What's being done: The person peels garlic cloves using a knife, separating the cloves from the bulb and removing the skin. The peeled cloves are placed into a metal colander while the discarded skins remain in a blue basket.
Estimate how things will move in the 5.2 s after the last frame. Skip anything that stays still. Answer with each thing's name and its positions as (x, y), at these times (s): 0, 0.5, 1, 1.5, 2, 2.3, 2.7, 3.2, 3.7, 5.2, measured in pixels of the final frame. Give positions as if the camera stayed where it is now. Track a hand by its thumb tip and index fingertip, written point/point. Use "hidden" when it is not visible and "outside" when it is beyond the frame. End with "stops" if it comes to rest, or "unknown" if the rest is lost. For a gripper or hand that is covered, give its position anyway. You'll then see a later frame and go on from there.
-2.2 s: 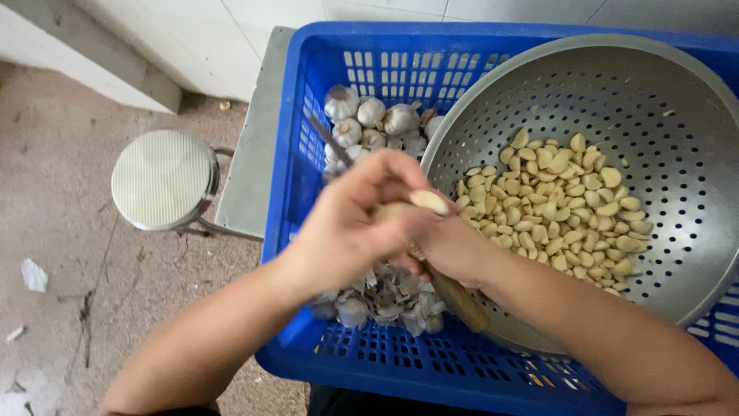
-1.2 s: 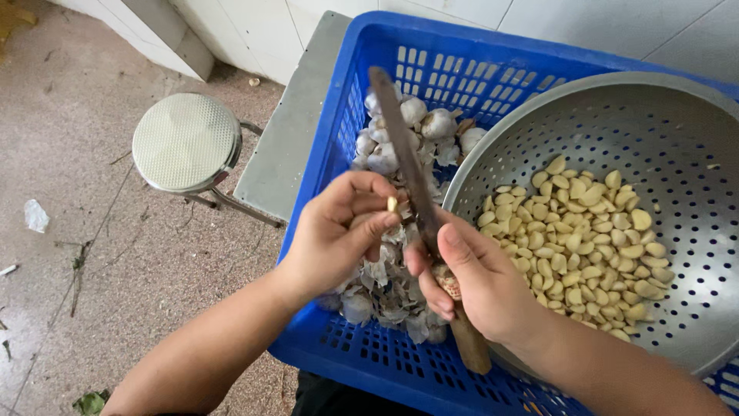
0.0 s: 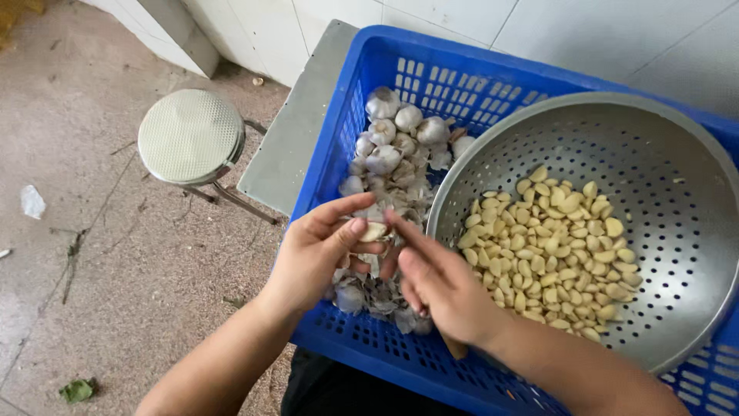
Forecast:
knife with wooden handle: (406, 259) (386, 266) (369, 278) (390, 257) (379, 263) (380, 261) (379, 268) (381, 256) (397, 241) (438, 215)
plump garlic clove: (372, 231) (370, 238) (366, 248) (356, 244) (368, 237) (369, 238) (367, 242) (364, 244) (360, 245) hidden
left hand: (359, 225)/(367, 200) (362, 246)/(361, 219) (360, 231)/(370, 240) (368, 253)/(359, 238) (362, 255)/(362, 232) (362, 256)/(362, 238) (361, 258)/(362, 237) (367, 259)/(361, 253) (360, 257)/(357, 240) (380, 299)/(386, 289)
right hand: (409, 254)/(386, 216) (387, 293)/(385, 223) (371, 304)/(370, 233) (398, 279)/(385, 223) (382, 285)/(378, 225) (389, 290)/(380, 226) (390, 292)/(381, 229) (391, 279)/(377, 237) (412, 244)/(381, 224) (449, 227)/(424, 189)

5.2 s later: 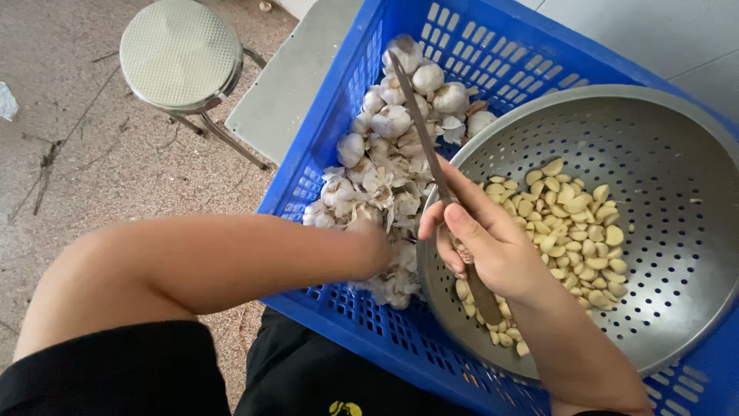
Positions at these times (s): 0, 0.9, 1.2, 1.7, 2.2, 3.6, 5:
knife with wooden handle: (445, 193) (417, 218) (422, 213) (416, 222) (391, 217) (395, 230) (395, 222)
plump garlic clove: hidden (395, 255) (401, 246) (406, 260) (353, 194) (364, 213) (368, 214)
left hand: (368, 271)/(375, 261) (370, 282)/(370, 262) (352, 270)/(346, 240) (384, 263)/(392, 234) (349, 200)/(355, 189) (355, 219)/(362, 201) (351, 213)/(363, 200)
right hand: (455, 207)/(432, 161) (397, 272)/(393, 196) (403, 252)/(389, 196) (418, 244)/(397, 245) (408, 224)/(382, 217) (420, 243)/(376, 210) (412, 243)/(379, 204)

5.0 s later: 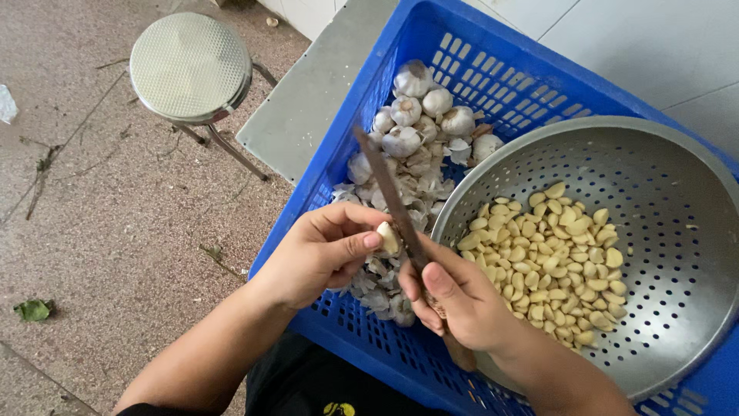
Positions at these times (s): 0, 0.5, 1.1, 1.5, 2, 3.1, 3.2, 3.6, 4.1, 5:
knife with wooden handle: (415, 247) (424, 246) (419, 262) (400, 276) (429, 243) (423, 254) (430, 244) (390, 260) (440, 235) (419, 260)
plump garlic clove: (388, 238) (384, 234) (381, 242) (383, 239) (385, 241) (388, 239) (392, 240) (519, 246) hidden hidden
slender garlic clove: hidden hidden hidden hidden hidden hidden hidden (453, 253) (389, 206) (420, 230)
left hand: (372, 236)/(383, 224) (371, 232)/(386, 220) (376, 247)/(390, 231) (377, 257)/(387, 228) (379, 254)/(391, 237) (376, 247)/(374, 237) (381, 246)/(378, 233) (476, 280)/(496, 209) (400, 219)/(415, 191) (397, 255)/(406, 240)
right hand: (432, 270)/(398, 228) (436, 272)/(417, 217) (425, 283)/(397, 233) (405, 303)/(402, 230) (436, 272)/(424, 214) (450, 256)/(404, 263) (454, 240)/(417, 260) (400, 235)/(383, 251) (454, 233)/(425, 203) (414, 283)/(429, 222)

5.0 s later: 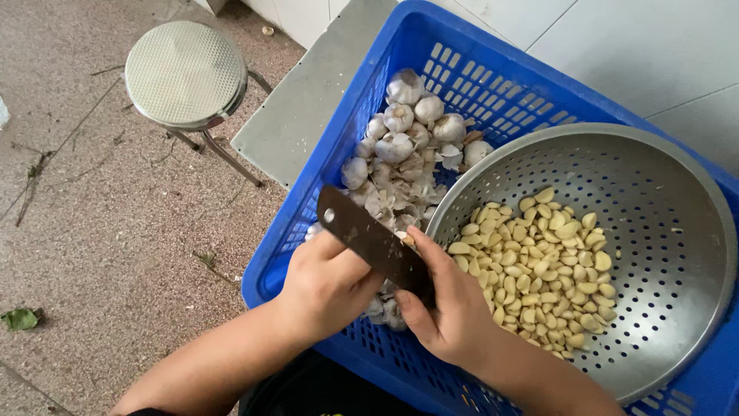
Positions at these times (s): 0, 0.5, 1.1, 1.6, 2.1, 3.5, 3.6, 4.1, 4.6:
knife with wooden handle: (406, 269) (431, 247) (412, 246) (402, 256) (421, 252) (411, 250) (406, 252) (414, 247) (399, 260)
slender garlic clove: (406, 239) (400, 245) (376, 224) (385, 240) (383, 224) (371, 230) (373, 231) (381, 235) (377, 229)
left hand: (384, 264)/(392, 250) (399, 257)/(395, 238) (375, 239)/(383, 211) (386, 252)/(381, 230) (368, 232)/(376, 209) (377, 240)/(369, 209) (380, 241)/(367, 215) (381, 248)/(365, 234) (378, 242)/(369, 229)
right hand: (401, 292)/(416, 231) (448, 273)/(420, 252) (427, 269)/(419, 212) (420, 289)/(397, 234) (430, 287)/(416, 220) (425, 265)/(414, 208) (421, 276)/(392, 228) (430, 266)/(399, 223) (410, 286)/(396, 227)

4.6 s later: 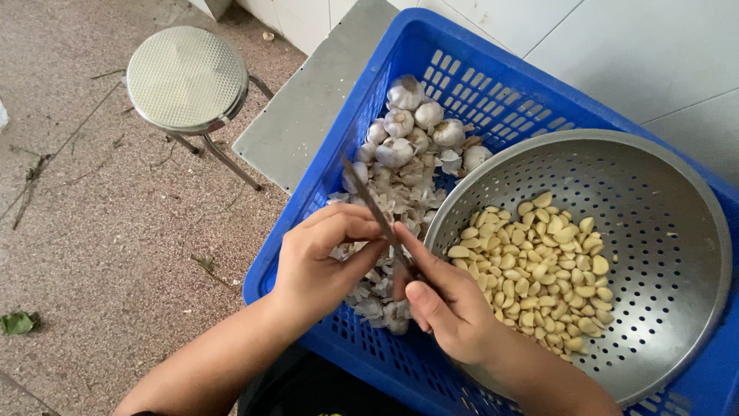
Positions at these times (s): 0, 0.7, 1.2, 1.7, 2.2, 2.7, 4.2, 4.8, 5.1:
knife with wooden handle: (404, 261) (426, 241) (440, 250) (446, 238) (429, 243) (432, 234) hidden (427, 222) (454, 211)
slender garlic clove: (383, 231) (378, 221) (377, 218) (381, 213) (384, 226) hidden hidden hidden hidden
garlic bulb: hidden hidden hidden hidden hidden hidden (405, 249) (388, 250) (376, 224)
left hand: (384, 243)/(376, 230) (374, 237)/(374, 198) (364, 223)/(371, 205) (371, 218)/(375, 202) (368, 224)/(379, 210) (426, 218)/(441, 214) (402, 253)/(381, 253) (379, 232)/(404, 226) (360, 194)/(386, 217)
right hand: (415, 287)/(401, 229) (436, 259)/(413, 215) (454, 285)/(421, 223) (461, 252)/(419, 230) (447, 226)/(412, 258) (445, 213)/(416, 231) (407, 250)/(420, 201) (408, 252)/(403, 210) (420, 249)/(421, 199)

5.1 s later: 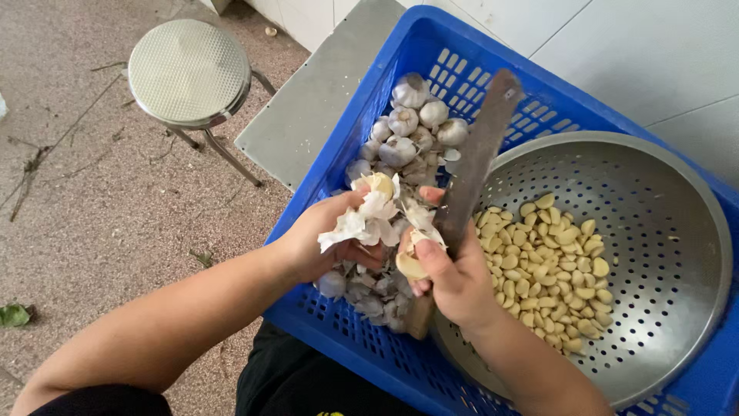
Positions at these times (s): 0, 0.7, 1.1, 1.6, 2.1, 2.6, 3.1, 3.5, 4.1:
knife with wooden handle: (458, 208) (450, 208) (513, 222) (443, 226) (434, 223) (433, 220) (468, 202) (478, 207) (466, 225)
garlic bulb: (379, 220) (389, 255) (414, 236) (402, 240) (398, 245) (386, 244) (386, 239) (386, 235) (385, 228)
unpeeled garlic clove: hidden hidden hidden hidden hidden (364, 218) (381, 223) (397, 227) (423, 234)
left hand: (363, 189)/(389, 214) (389, 216)/(408, 263) (384, 232)/(386, 259) (411, 243)/(401, 242) (398, 245)/(393, 251) (390, 258)/(390, 247) (357, 237)/(361, 234) (373, 239)/(374, 233) (424, 242)/(420, 231)
right hand: (422, 245)/(425, 196) (417, 240)/(431, 186) (444, 225)/(491, 182) (412, 236)/(423, 202) (416, 239)/(415, 231) (415, 242)/(408, 228) (466, 220)/(437, 202) (471, 231)/(447, 202) (427, 256)/(430, 224)

